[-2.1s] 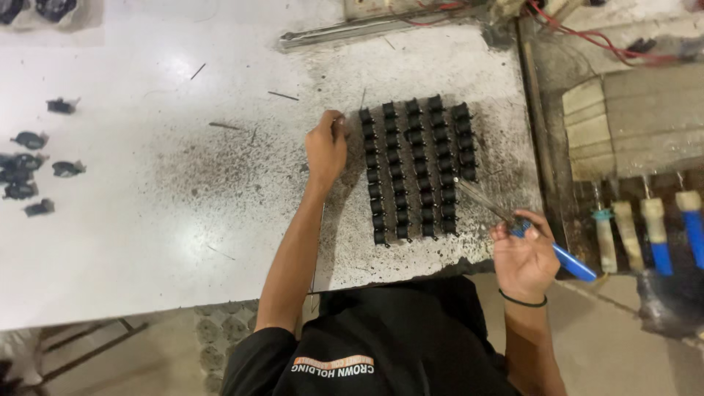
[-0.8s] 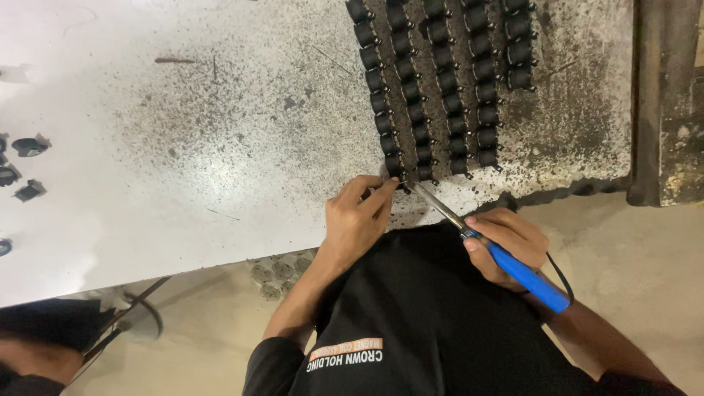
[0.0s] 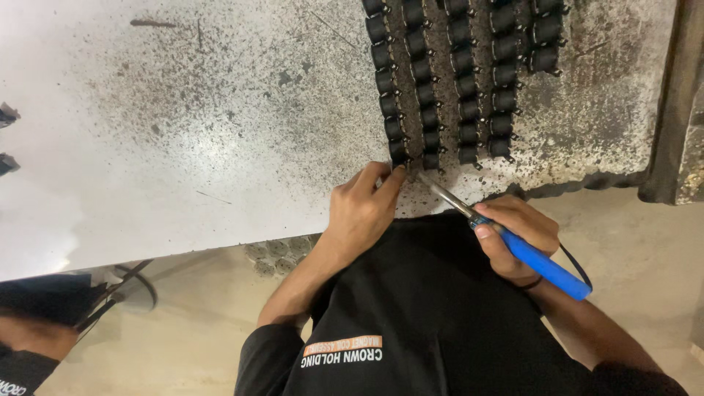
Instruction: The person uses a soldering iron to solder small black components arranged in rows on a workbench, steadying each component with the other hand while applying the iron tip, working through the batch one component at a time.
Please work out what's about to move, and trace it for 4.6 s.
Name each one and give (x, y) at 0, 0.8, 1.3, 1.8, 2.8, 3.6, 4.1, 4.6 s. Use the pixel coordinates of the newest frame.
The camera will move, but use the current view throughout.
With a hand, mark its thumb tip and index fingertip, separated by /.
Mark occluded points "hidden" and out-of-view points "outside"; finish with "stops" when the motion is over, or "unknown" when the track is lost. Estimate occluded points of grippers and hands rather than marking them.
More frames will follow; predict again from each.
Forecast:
soldering iron with blue handle: (504, 235) (501, 240) (499, 244) (497, 246) (507, 216) (512, 207) stops
thin solder wire: (406, 168) (410, 168) (409, 168) (411, 165) (407, 151) stops
left hand: (393, 183)/(403, 168) (397, 182)/(403, 170) (398, 180)/(402, 170) (402, 178)/(406, 166) (394, 163)/(397, 150) (394, 161)/(403, 146) stops
right hand: (478, 223)/(481, 205) (478, 229)/(484, 209) (477, 234)/(482, 215) (473, 237)/(480, 219) (486, 207)/(490, 187) (496, 197)/(495, 177) (496, 201)/(497, 182) (499, 198)/(502, 178)

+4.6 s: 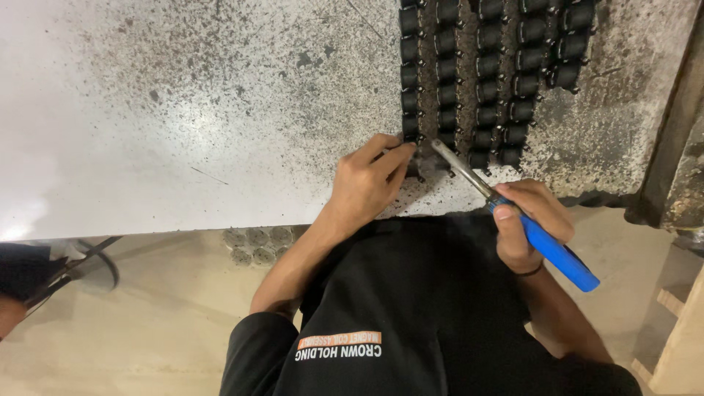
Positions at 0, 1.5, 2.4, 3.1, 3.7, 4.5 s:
soldering iron with blue handle: (515, 215) (510, 199) (520, 188) (521, 190) (519, 191) (536, 175)
thin solder wire: (418, 146) (418, 125) (422, 126) (421, 124) (420, 123) (386, 126)
left hand: (406, 157)/(411, 145) (401, 137)/(411, 122) (407, 132)/(414, 122) (407, 133)/(415, 121) (409, 131)/(414, 122) (360, 136)/(365, 127)
right hand: (500, 206)/(504, 187) (493, 188)/(499, 168) (504, 177)/(504, 159) (506, 181)/(508, 162) (505, 180)/(509, 161) (526, 163)/(531, 146)

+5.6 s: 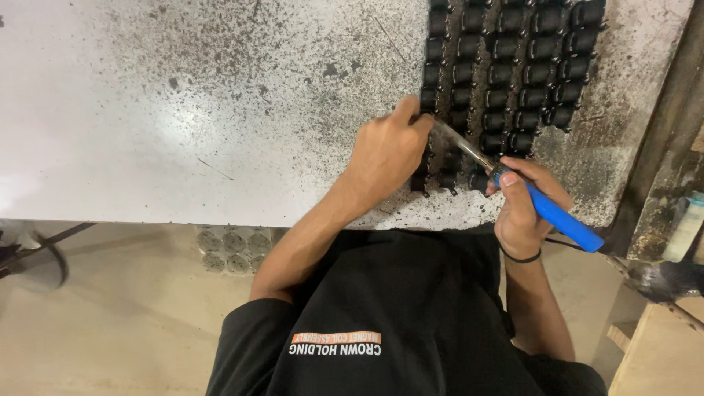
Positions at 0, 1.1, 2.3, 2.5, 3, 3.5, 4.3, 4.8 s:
soldering iron with blue handle: (519, 186) (511, 193) (514, 168) (518, 165) (517, 166) (516, 165) (562, 152) (521, 144)
thin solder wire: (435, 118) (434, 115) (438, 95) (437, 94) (438, 95) (435, 94) (427, 96) (437, 61)
left hand: (418, 131)/(423, 124) (419, 126)/(424, 119) (421, 105)/(431, 97) (421, 104)/(428, 98) (422, 109)/(427, 102) (421, 103)/(428, 97) (409, 105)/(418, 97) (417, 58)/(440, 47)
right hand: (510, 175)/(508, 162) (494, 182)/(500, 168) (506, 159)/(508, 145) (510, 154)/(512, 141) (505, 154)/(507, 140) (505, 155)/(509, 140) (560, 140)/(560, 123) (513, 130)/(514, 116)

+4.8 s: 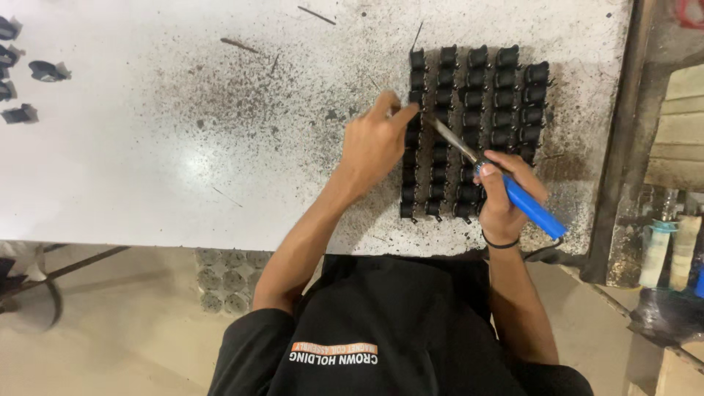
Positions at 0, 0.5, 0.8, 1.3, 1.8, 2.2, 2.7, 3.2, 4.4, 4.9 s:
soldering iron with blue handle: (498, 178) (500, 173) (498, 173) (503, 175) (498, 174) (505, 153) (500, 157) (506, 148) (505, 150) (510, 128)
thin solder wire: (421, 109) (427, 115) (425, 114) (424, 118) (425, 113) (448, 52) (426, 99) (429, 96) (428, 90) (469, 6)
left hand: (405, 106)/(423, 98) (413, 122)/(415, 122) (411, 124)/(415, 122) (413, 123)/(417, 119) (414, 120)/(414, 121) (395, 93)/(406, 79) (408, 109)/(418, 100) (416, 106)/(421, 102) (419, 100)/(418, 98) (422, 44)/(439, 23)
right hand: (490, 166)/(490, 154) (490, 163)/(490, 152) (489, 161)/(489, 151) (494, 164)/(494, 153) (485, 163)/(485, 151) (495, 142)/(498, 131) (489, 148)/(495, 134) (496, 139)/(495, 129) (490, 141)/(492, 129) (495, 116)/(499, 105)

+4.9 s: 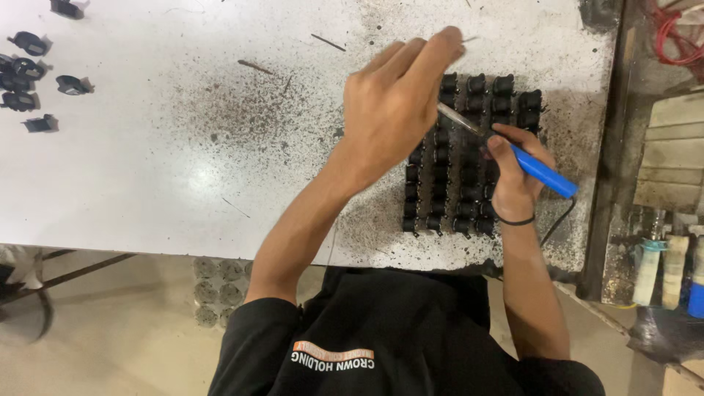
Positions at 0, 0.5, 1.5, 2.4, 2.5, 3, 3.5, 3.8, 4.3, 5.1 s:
soldering iron with blue handle: (506, 150) (499, 150) (510, 149) (522, 142) (525, 136) (498, 130) stops
thin solder wire: (469, 40) (429, 101) (434, 101) (430, 95) (443, 96) (422, 81) stops
left hand: (426, 71)/(442, 53) (417, 107)/(422, 103) (423, 108)/(427, 107) (428, 100)/(426, 96) (430, 95)/(433, 90) (404, 89)/(419, 79) (415, 88)/(421, 84) stops
right hand: (493, 138)/(496, 128) (486, 142)/(492, 129) (504, 138)/(504, 129) (515, 131)/(518, 121) (517, 127)/(521, 115) (483, 122)/(487, 108) stops

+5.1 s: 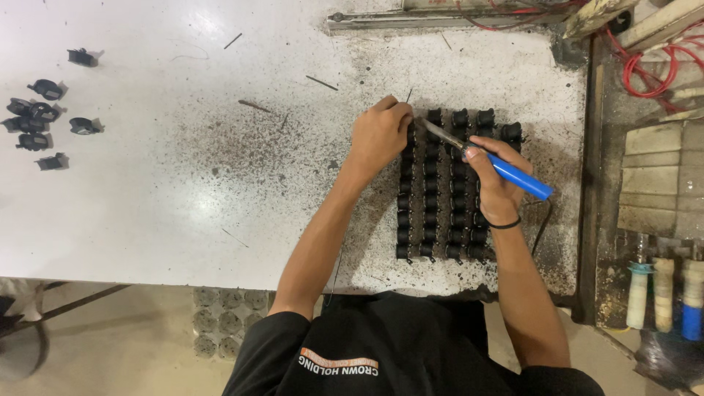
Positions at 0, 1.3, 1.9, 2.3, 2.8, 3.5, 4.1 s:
soldering iron with blue handle: (486, 158) (505, 158) (507, 158) (507, 158) (507, 158) (529, 171) (509, 171)
thin solder wire: (415, 114) (437, 113) (437, 113) (438, 112) (437, 114) (431, 111) (437, 127)
left hand: (406, 117)/(409, 116) (428, 115)/(432, 114) (428, 118)/(431, 116) (429, 114)/(428, 117) (428, 118)/(432, 117) (423, 120)/(425, 114) (429, 129)/(432, 128)
right hand: (471, 151)/(473, 139) (492, 151)/(495, 139) (494, 150)/(498, 139) (496, 149)/(499, 138) (496, 150)/(499, 138) (516, 161)/(519, 147) (495, 164)/(497, 152)

